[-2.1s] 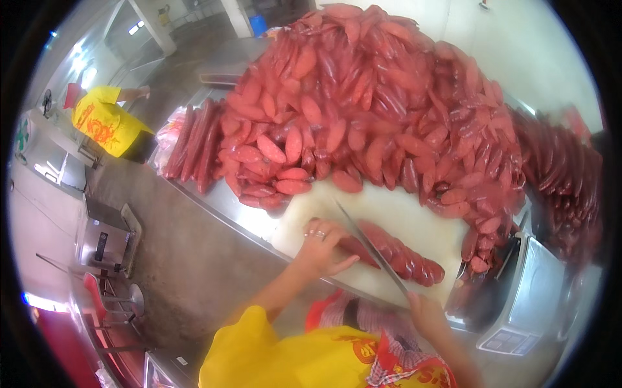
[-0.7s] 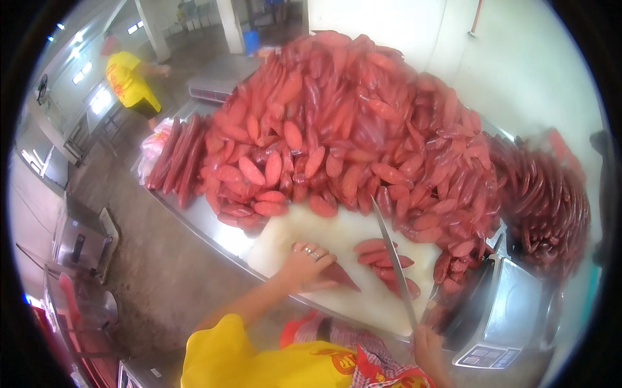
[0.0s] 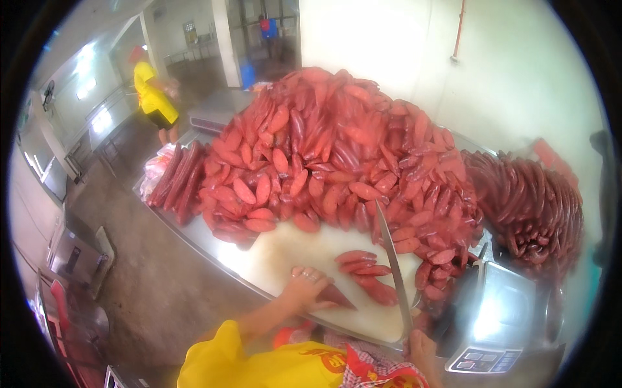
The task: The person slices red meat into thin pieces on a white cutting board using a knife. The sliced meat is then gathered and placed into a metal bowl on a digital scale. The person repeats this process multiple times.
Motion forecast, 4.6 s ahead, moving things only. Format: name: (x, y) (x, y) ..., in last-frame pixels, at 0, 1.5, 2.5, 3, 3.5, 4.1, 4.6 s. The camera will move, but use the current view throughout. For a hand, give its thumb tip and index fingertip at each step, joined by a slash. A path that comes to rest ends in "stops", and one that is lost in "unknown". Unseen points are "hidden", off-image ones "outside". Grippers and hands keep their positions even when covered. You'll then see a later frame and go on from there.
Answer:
long knife with dark handle: (398, 279) (377, 283) (372, 327) (359, 313) (357, 320) (343, 309) (319, 283)
short red sausage piece: (324, 288) (325, 286) (320, 285) (319, 285) (316, 283) (312, 282) (308, 279)
left hand: (333, 304)/(330, 282) (338, 302)/(331, 280) (328, 301)/(330, 293) (329, 301)/(331, 293) (318, 295)/(319, 287) (310, 293)/(312, 284) (310, 289)/(310, 282)
right hand: (415, 330)/(405, 345) (404, 325)/(401, 345) (417, 358)/(427, 365) (390, 343)/(402, 349) (399, 353)/(408, 358) (381, 341)/(392, 348) (350, 314)/(361, 322)

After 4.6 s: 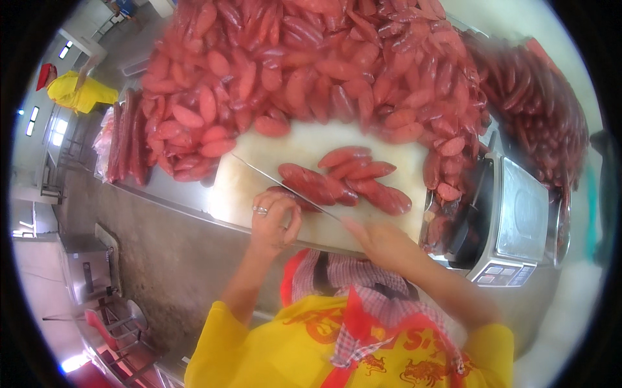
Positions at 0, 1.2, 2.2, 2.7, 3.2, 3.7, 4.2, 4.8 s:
long knife with dark handle: (306, 200) (430, 235) (459, 91) (521, 230) (542, 248) (536, 241) (534, 265) (533, 280)
handful of red sausage slices: (350, 180) (364, 186) outside hidden hidden hidden hidden hidden
left hand: (297, 210)/(294, 204) (336, 152)/(323, 141) (424, 5)/outside (432, 0)/outside (355, 197)/(372, 130) (440, 136)/(444, 88) (478, 115)/(473, 78) (474, 131)/(481, 119)
right hand: (352, 235)/(367, 238) (457, 264)/(439, 288) (481, 114)/(454, 158) (517, 263)/(486, 274) (538, 276)/(512, 282) (538, 263)/(513, 272) (529, 295)/(499, 299) (517, 315)/(489, 316)

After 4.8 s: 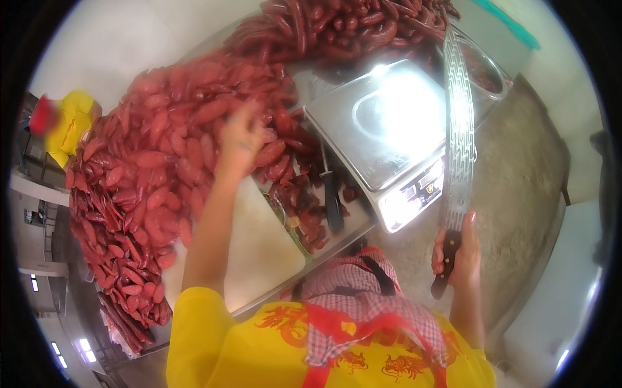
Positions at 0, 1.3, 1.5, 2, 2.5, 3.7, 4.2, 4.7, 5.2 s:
long knife with dark handle: (460, 160) (451, 142) (461, 147) (463, 149) (465, 148) (327, 146) (433, 150) (467, 158) (459, 129)
honing steel with black handle: (328, 178) (328, 178) (334, 187) (332, 180) (293, 175) (179, 336) (163, 323) stops
handful of dark sausage scraps: (305, 209) (312, 214) (311, 220) (311, 200) stops
left hand: (262, 125)/(257, 109) (318, 167)/(319, 158) (317, 190)/(319, 181) (343, 207)/(316, 185) (294, 212)/(278, 202) (187, 323)/(193, 325) (174, 281)/(170, 275) (303, 191)/(274, 180) (337, 244)/(291, 201)
right hand: (477, 210)/(442, 242) (477, 188)/(450, 222) (482, 190)/(455, 222) (483, 189)/(457, 222) (484, 194)/(460, 225) (372, 166)/(361, 213) (457, 208)/(420, 242) (479, 210)/(446, 238) (480, 174)/(456, 206)

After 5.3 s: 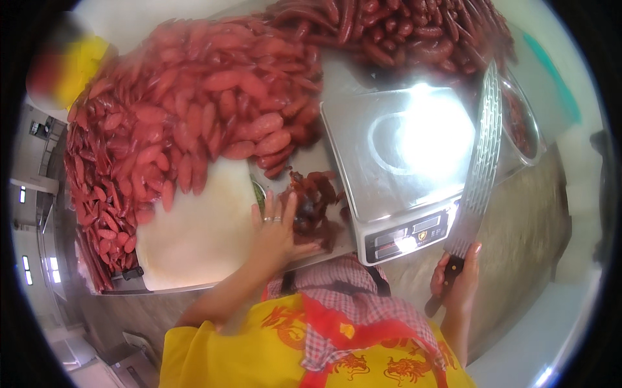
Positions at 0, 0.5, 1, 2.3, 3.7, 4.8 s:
long knife with dark handle: (480, 186) (490, 211) (478, 244) (503, 236) (544, 255) (521, 178)
handful of dark sausage scraps: (311, 204) (326, 202) (318, 191) (292, 171) (525, 124) (531, 140)
small handful of dark sausage scraps: hidden hidden hidden (319, 217) hidden (302, 194)
left hand: (317, 250)/(287, 193) (339, 219)/(332, 144) (344, 214)/(352, 189) (294, 171)/(293, 159) (544, 118)/(535, 112) (301, 169)/(281, 157)
right hand: (482, 242)/(446, 263) (486, 261)/(449, 277) (472, 289)/(433, 303) (497, 283)/(457, 298) (540, 281)/(521, 287) (528, 220)/(501, 242)

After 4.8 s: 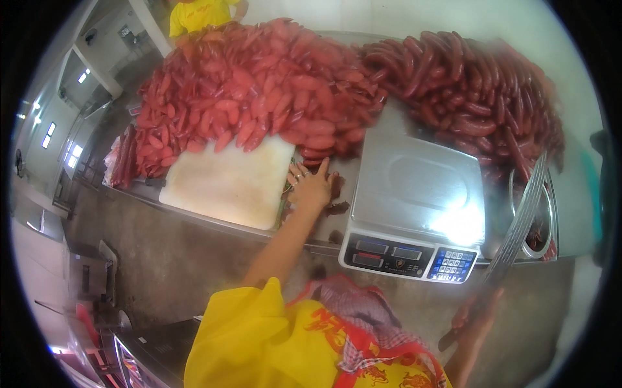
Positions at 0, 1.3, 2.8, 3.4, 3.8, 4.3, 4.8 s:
long knife with dark handle: (510, 247) (504, 249) (494, 249) (492, 250) (503, 254) (518, 322) (506, 350)
small handful of dark sausage scraps: (326, 194) (325, 212) (327, 206) (317, 242) (300, 203) (540, 182) hidden
left hand: (335, 174)/(324, 159) (325, 246)/(316, 189) (333, 223)/(338, 201) (326, 242)/(323, 236) (315, 191)/(308, 199) (543, 169)/(539, 170) (541, 237)/(538, 213)
right hand: (506, 290)/(473, 303) (501, 288)/(468, 303) (486, 293)/(448, 304) (488, 292)/(453, 307) (498, 298)/(463, 312) (504, 349)/(479, 350) (492, 371)/(473, 368)

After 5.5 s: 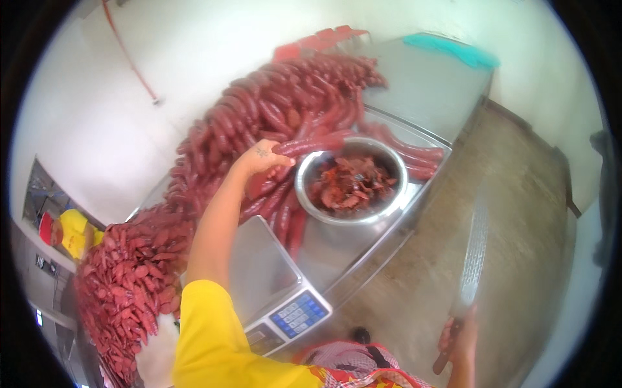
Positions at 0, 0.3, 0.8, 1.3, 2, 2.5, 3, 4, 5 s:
long knife with dark handle: (469, 279) (436, 260) (365, 270) (361, 272) (356, 237) (255, 291) (195, 340) (193, 355) (199, 355)
long whole red sausage: (299, 147) (252, 196) (230, 283) (230, 283) (228, 282) (167, 357) stops
left hand: (293, 161)/(286, 161) (234, 206)/(240, 209) (259, 318)/(258, 309) (328, 367)/(331, 358) (265, 263)/(247, 256) (135, 352)/(131, 356) (179, 365)/(168, 353) (176, 351)/(174, 343) (178, 353)/(171, 342)
right hand: (480, 303)/(451, 326) (450, 296)/(421, 323) (392, 312)/(366, 338) (387, 320)/(361, 344) (385, 282)/(371, 307) (283, 339)/(279, 352) (208, 363)/(224, 379) (208, 378)/(229, 379) (212, 374)/outside

